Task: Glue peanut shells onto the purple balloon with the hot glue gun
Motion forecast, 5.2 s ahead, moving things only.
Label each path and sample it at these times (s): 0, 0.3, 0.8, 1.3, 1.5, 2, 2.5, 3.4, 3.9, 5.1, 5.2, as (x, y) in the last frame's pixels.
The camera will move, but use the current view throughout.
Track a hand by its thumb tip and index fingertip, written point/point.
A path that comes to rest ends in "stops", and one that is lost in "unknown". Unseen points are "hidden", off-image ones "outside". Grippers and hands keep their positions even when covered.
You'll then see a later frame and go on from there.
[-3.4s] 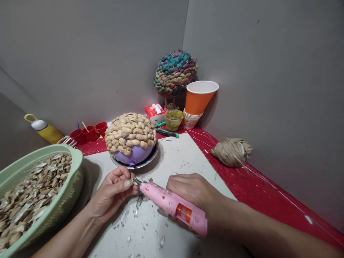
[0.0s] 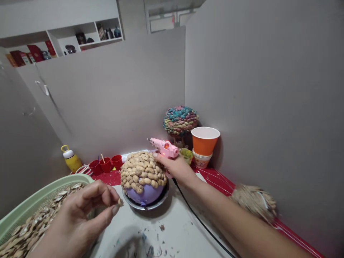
peanut shell half: (120, 203) (113, 206) (116, 204) (132, 192) (137, 192) (141, 193) (141, 193) (138, 194) (138, 194) hidden hidden
left hand: (119, 204)/(109, 213) (113, 206)/(105, 216) (119, 205)/(112, 207) (133, 191)/(131, 194) (137, 190)/(134, 192) (140, 189)/(141, 192) (137, 190)/(142, 190) (138, 184)/(131, 162) (137, 185)/(133, 162) (117, 190)/(112, 171) (112, 201)/(110, 184)
right hand: (154, 156)/(154, 156) (152, 160)/(152, 152) (153, 160)/(154, 154) (154, 158)/(158, 165) (155, 159)/(160, 165) (157, 159)/(160, 164) (157, 159)/(155, 160) (156, 159)/(152, 151) (156, 159)/(153, 154) unknown

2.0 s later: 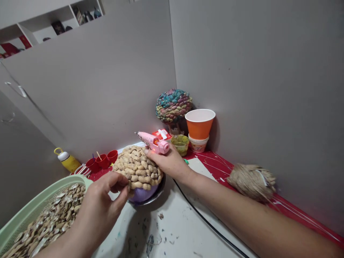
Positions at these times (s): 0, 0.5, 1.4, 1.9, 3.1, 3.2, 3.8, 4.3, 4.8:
left hand: (129, 186)/(131, 189) (127, 187)/(132, 187) (128, 181)/(121, 159) (128, 181)/(123, 158) (105, 191)/(101, 171) (102, 203)/(101, 183) (123, 188)/(111, 171) (116, 174)/(116, 167) (112, 174)/(118, 169)
right hand: (147, 152)/(150, 156) (147, 152)/(146, 153) (146, 152)/(142, 144) (146, 152)/(143, 146) unknown

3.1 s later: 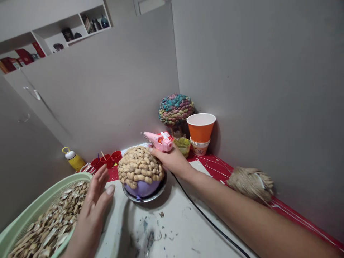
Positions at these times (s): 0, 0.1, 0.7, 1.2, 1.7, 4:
purple balloon covered with peanut shells: (140, 171) (140, 171) (137, 174) (137, 174) (134, 175) (131, 180)
left hand: (112, 185)/(108, 168) (108, 196)/(107, 180) (127, 185)/(116, 169) (121, 171)/(120, 166) (118, 171)/(122, 168) (67, 205)/(74, 196)

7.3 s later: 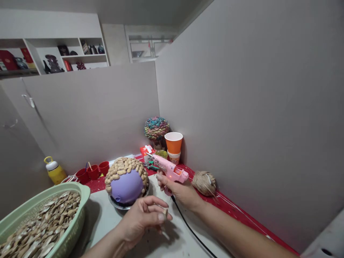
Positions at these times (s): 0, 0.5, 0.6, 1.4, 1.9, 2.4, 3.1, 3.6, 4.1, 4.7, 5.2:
pink hot glue gun: (170, 170) (166, 170) (168, 173) (174, 195) (171, 199) (170, 199) (170, 198) stops
peanut shell half: (166, 213) (155, 198) (154, 197) (138, 182) (140, 182) (140, 183) (141, 184) (141, 184) stops
left hand: (166, 215)/(165, 207) (157, 202)/(156, 197) (156, 199)/(154, 195) (139, 182)/(137, 177) (139, 182)/(138, 177) (140, 183)/(138, 177) (140, 184)/(139, 178) (141, 184)/(138, 180) (141, 184)/(138, 180) (139, 183)/(137, 178) (138, 181)/(136, 177)
right hand: (157, 173)/(160, 181) (154, 175)/(160, 184) (156, 178)/(162, 186) (168, 203)/(170, 203) (162, 205)/(168, 206) (163, 205)/(171, 207) (161, 203)/(170, 206) stops

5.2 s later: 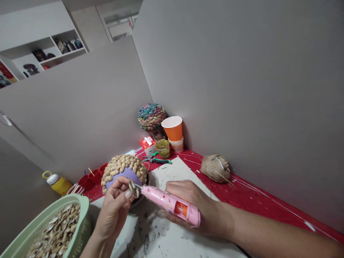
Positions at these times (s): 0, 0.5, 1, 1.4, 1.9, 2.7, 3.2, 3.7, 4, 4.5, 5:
peanut shell half: (134, 189) (132, 188) (130, 185) (129, 184) (128, 182) (133, 186) (134, 187) (132, 185) (132, 184) (130, 182) (129, 182)
left hand: (131, 190)/(129, 185) (130, 189)/(127, 184) (127, 187)/(124, 180) (126, 187)/(123, 179) (126, 185)/(122, 177) (133, 189)/(126, 184) (135, 190)/(128, 184) (133, 189)/(125, 183) (131, 188)/(124, 182) (130, 187)/(122, 181) (128, 186)/(121, 181)

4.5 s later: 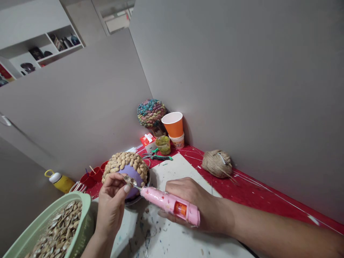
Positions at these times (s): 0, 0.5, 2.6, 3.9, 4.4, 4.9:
pink hot glue gun: (168, 204) (168, 203) (137, 143) stops
peanut shell half: (130, 180) (128, 180) (123, 180) hidden hidden (124, 172)
left hand: (129, 184)/(122, 179) (127, 184)/(120, 179) (122, 187)/(124, 182) (125, 172)/(129, 174) (128, 174)/(131, 173) (120, 175)/(113, 160)
right hand: (159, 210)/(172, 209) (159, 208)/(172, 208) (129, 147)/(129, 147) (132, 151)/(131, 153) (132, 152)/(128, 147) (131, 152)/(126, 146)

